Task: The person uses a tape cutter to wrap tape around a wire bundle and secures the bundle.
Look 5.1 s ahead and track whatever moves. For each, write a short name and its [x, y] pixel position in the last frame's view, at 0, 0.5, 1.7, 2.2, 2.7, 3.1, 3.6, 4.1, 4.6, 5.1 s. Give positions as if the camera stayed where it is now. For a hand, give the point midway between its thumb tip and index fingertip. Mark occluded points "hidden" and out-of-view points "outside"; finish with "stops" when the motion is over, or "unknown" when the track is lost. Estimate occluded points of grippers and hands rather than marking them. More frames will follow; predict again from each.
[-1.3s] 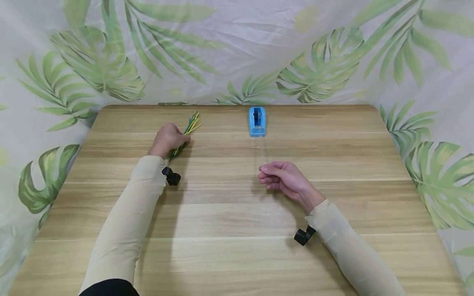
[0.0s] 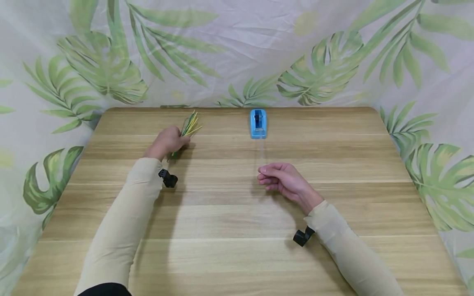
green and yellow wire bundle: [182, 136] [178, 136] [182, 141] [186, 144] [193, 149] [204, 152] [222, 156] [239, 161] [247, 162] [252, 160]
left hand: [178, 143] [176, 144] [174, 144] [177, 149] [184, 155] [193, 158] [211, 162] [230, 163] [237, 163] [242, 161]

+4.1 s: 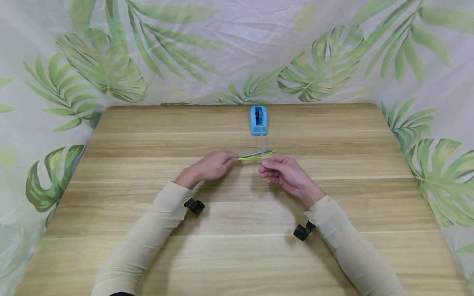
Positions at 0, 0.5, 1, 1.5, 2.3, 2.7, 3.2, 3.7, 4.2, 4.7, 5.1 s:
green and yellow wire bundle: [239, 159] [247, 160] [253, 157] [258, 155] stops
left hand: [231, 160] [238, 160] [243, 159] [248, 156] [248, 156] [248, 157] [250, 156] [247, 156] [245, 161] stops

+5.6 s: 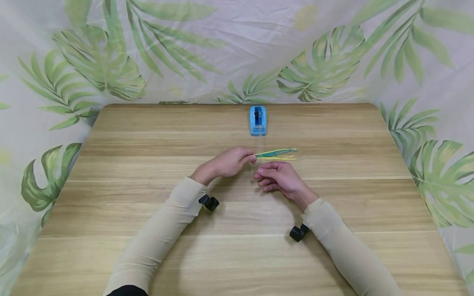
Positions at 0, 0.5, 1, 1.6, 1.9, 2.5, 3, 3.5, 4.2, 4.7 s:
right hand: [249, 170] [249, 166] [252, 176] [248, 164] [250, 165] [254, 164] [254, 161] [257, 162] [258, 155] [251, 159]

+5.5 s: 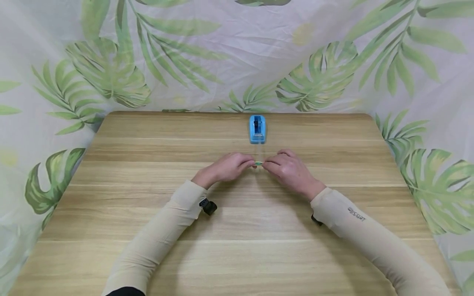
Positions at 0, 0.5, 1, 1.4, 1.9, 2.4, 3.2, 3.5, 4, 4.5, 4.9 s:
left hand: [246, 165] [245, 165] [245, 164] [242, 164] [235, 164] [236, 164] [236, 164] [236, 164] [236, 164] [236, 158] [235, 158]

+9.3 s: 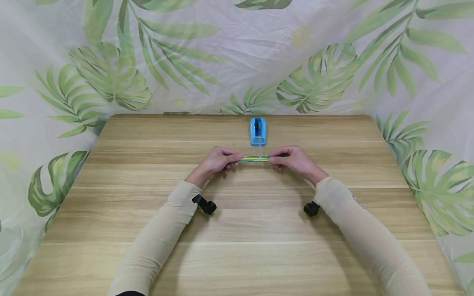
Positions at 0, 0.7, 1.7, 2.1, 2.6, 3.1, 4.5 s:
right hand: [260, 159] [262, 152] [258, 160] [258, 160] [258, 159] [257, 158] [266, 151]

